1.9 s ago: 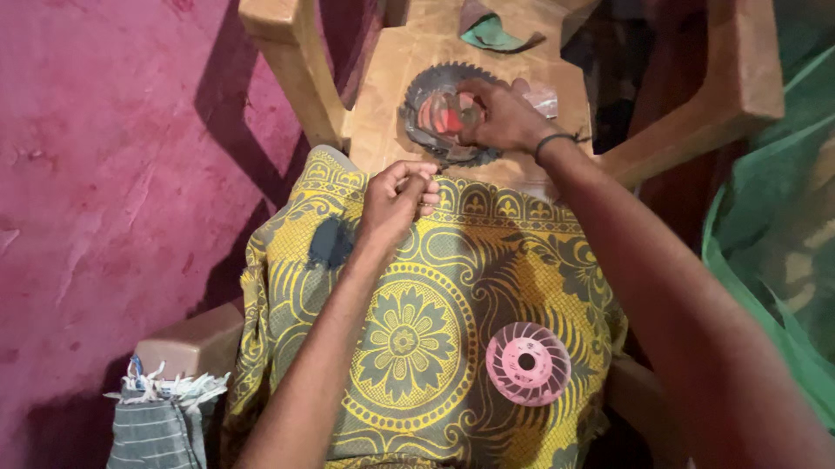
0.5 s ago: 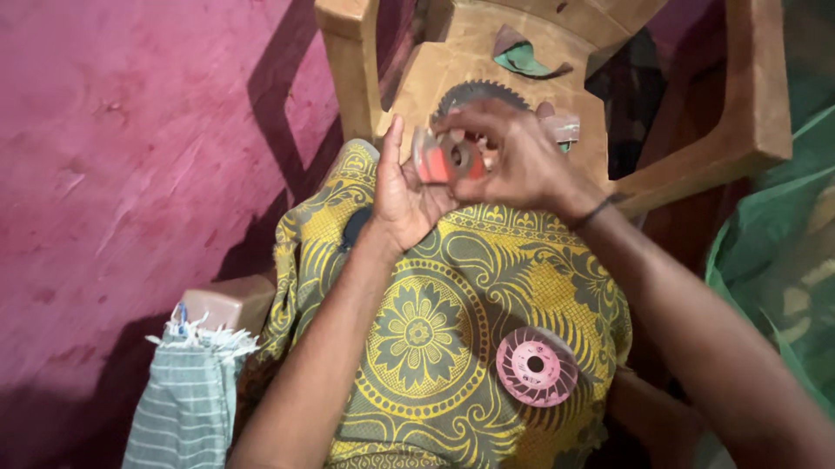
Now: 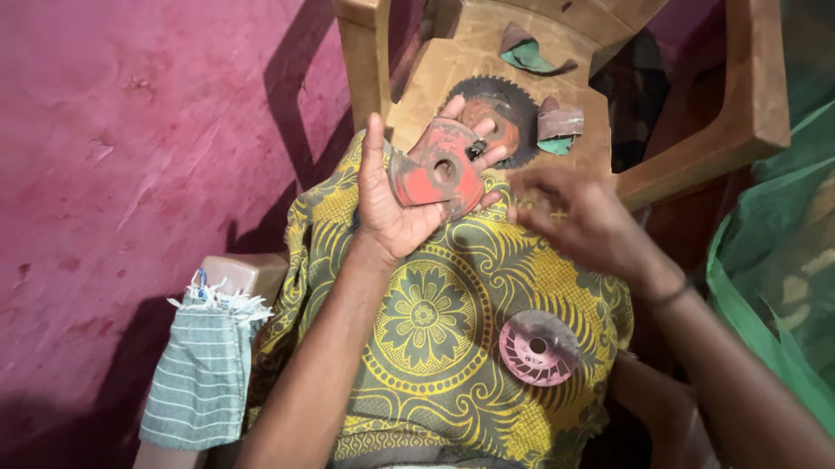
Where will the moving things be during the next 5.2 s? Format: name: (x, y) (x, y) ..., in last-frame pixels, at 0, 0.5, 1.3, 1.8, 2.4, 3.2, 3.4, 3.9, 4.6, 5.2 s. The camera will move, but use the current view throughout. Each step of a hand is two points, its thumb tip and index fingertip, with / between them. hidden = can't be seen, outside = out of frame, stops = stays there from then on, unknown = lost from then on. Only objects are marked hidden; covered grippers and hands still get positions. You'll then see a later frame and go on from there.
red metal cutter blade: (442, 171) (439, 183) (499, 155) (319, 192) (140, 335) (128, 384) (169, 352) (189, 320) (170, 381) (214, 377)
pink and silver grinding disc: (539, 347) (531, 349) (545, 297) (526, 286) (388, 367) (298, 358) (316, 344) (323, 427) (353, 386) (417, 351)
left hand: (365, 116)/(460, 101) (375, 139)/(455, 106) (469, 103)/(513, 89) (283, 161)/(305, 147) (84, 316)/(119, 284) (77, 354)/(103, 343) (119, 326)/(126, 310) (118, 303)/(130, 274) (166, 406)/(144, 365) (219, 387)/(205, 364)
right hand: (513, 219)/(518, 183) (518, 398)/(511, 317) (544, 301)/(559, 301) (544, 289)/(536, 262) (362, 306)/(386, 343) (239, 320)/(277, 312) (269, 296)/(296, 302) (251, 366)/(247, 370) (279, 335)/(262, 394) (411, 293)/(395, 308)

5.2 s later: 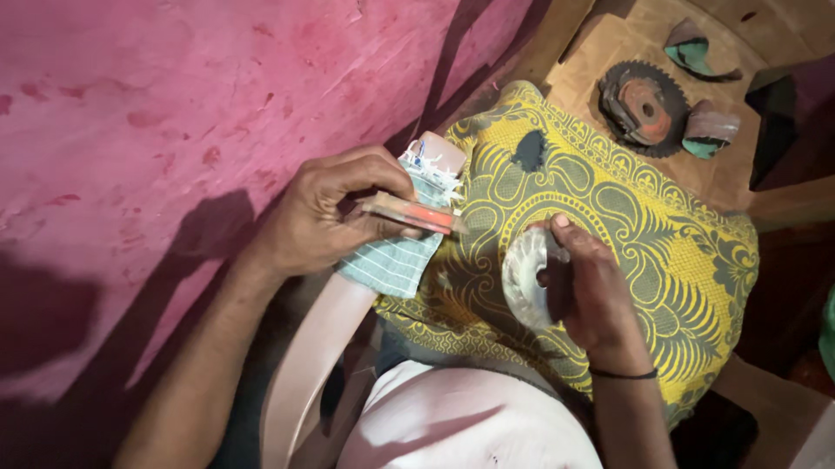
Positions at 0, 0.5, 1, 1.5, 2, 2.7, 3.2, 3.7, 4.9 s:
red metal cutter blade: (410, 215) (416, 183) (425, 197) (440, 206) (432, 187) (422, 166) (413, 167) (409, 171) (441, 179)
pink and silver grinding disc: (539, 278) (560, 261) (542, 273) (500, 280) (488, 267) (454, 253) (464, 252) (464, 248) (562, 237)
left hand: (406, 227)/(411, 198) (424, 208)/(439, 175) (393, 205)/(414, 182) (407, 215)/(440, 190) (464, 191)/(449, 185) (419, 100)/(421, 149) (393, 101)/(381, 156) (372, 106)/(389, 148) (449, 143)/(416, 157)
right hand: (563, 219)/(535, 231) (584, 219)/(574, 208) (546, 231)/(540, 219) (475, 254)/(472, 238) (467, 231)/(472, 216) (450, 216)/(460, 198) (442, 223)/(454, 210) (437, 221)/(458, 216) (580, 226)/(591, 170)

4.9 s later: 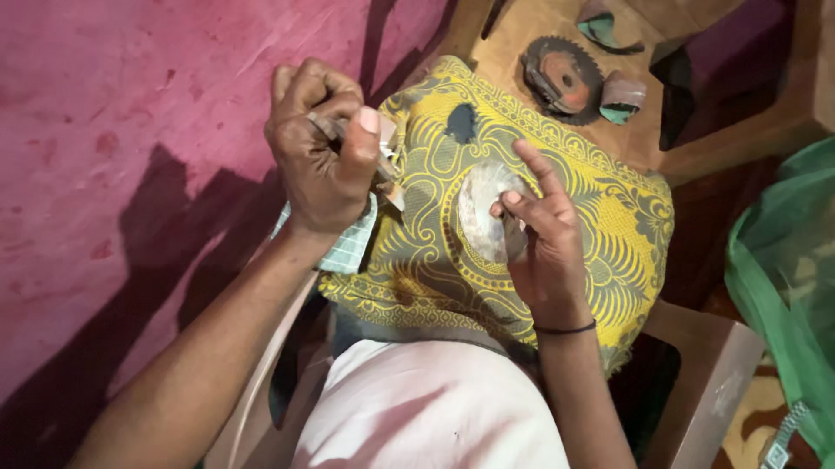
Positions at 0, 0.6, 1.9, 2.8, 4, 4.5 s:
red metal cutter blade: (372, 159) (355, 159) (355, 144) (368, 140) (377, 171) (367, 138)
pink and silver grinding disc: (496, 212) (503, 147) (496, 167) (472, 200) (455, 246) (454, 229)
left hand: (375, 120)/(346, 138) (375, 120)/(340, 142) (356, 82)/(331, 124) (382, 94)/(366, 131) (369, 114)/(350, 133) (362, 73)/(338, 99)
right hand: (511, 200)/(518, 147) (527, 185)/(511, 145) (558, 200)/(542, 198) (455, 175)/(472, 137) (441, 217)/(447, 190) (440, 200)/(451, 170)

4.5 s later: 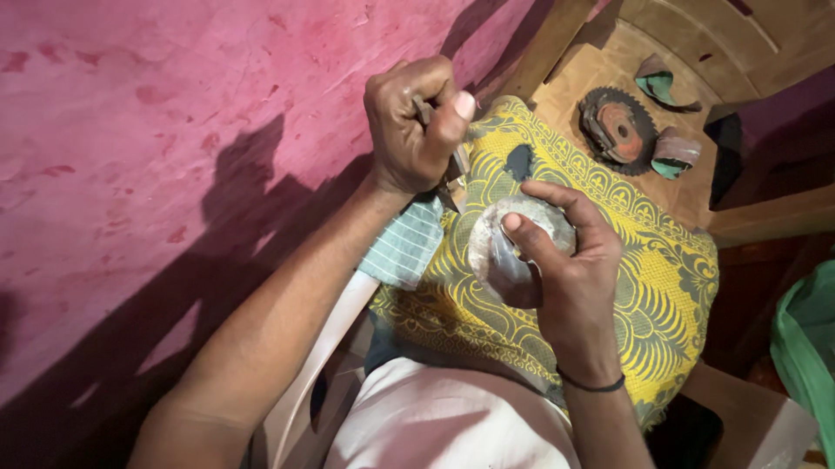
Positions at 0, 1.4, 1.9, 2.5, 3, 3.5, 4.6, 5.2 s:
pink and silver grinding disc: (521, 251) (513, 241) (508, 229) (508, 226) (503, 242) (501, 222) (501, 244) (501, 225)
left hand: (462, 102)/(430, 122) (493, 144)/(433, 147) (456, 100)/(434, 131) (446, 95)/(422, 127) (439, 90)/(418, 125) (438, 94)/(420, 128) (439, 91)/(419, 123) (440, 84)/(422, 115)
right hand: (512, 222)/(523, 196) (503, 215)/(510, 192) (501, 209)/(507, 187) (504, 206)/(506, 184) (494, 203)/(502, 178) (493, 200)/(500, 181) (492, 198)/(499, 175) (499, 198)/(502, 177)

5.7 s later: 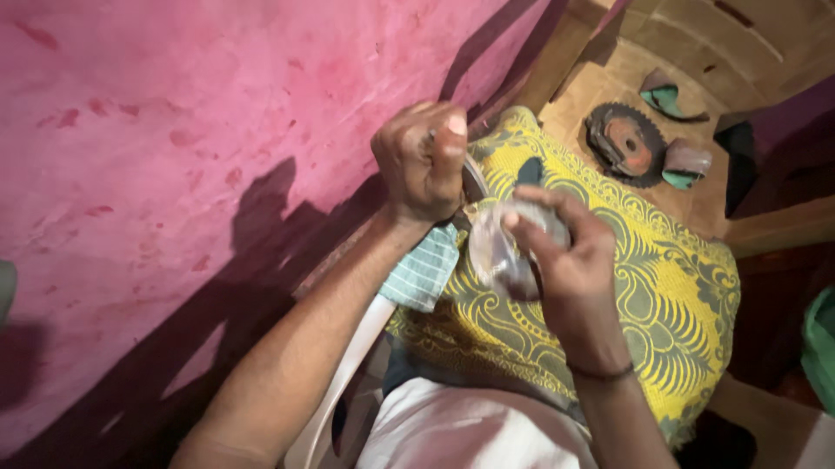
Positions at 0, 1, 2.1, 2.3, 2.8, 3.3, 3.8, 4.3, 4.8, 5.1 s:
pink and silver grinding disc: (519, 248) (515, 254) (517, 238) (516, 268) (514, 244) (510, 265) (515, 245) (511, 270) (516, 248) (507, 246)
left hand: (455, 119)/(440, 147) (451, 117)/(434, 144) (453, 133)/(432, 157) (453, 128)/(435, 153) (454, 144)/(437, 163) (455, 131)/(435, 155) (453, 142)/(437, 166) (459, 131)/(438, 152) (457, 138)/(436, 161) (457, 138)/(436, 160)

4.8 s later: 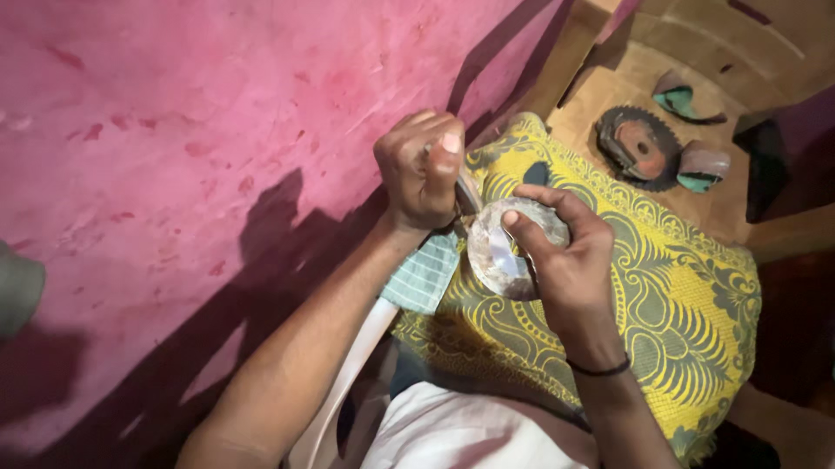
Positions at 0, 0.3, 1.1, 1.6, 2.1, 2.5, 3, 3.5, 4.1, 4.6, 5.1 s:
pink and silver grinding disc: (518, 248) (510, 246) (514, 250) (515, 260) (511, 246) (514, 261) (513, 251) (562, 264) (514, 272) (511, 264) (513, 261)
right hand: (505, 222)/(513, 198) (508, 231)/(512, 211) (507, 228)/(516, 208) (507, 229)/(513, 207) (498, 211)/(510, 187) (504, 223)/(511, 203) (507, 226)/(513, 205) (564, 239)/(567, 217) (502, 247)/(511, 227) (495, 234)/(504, 214) (502, 241)/(509, 221)

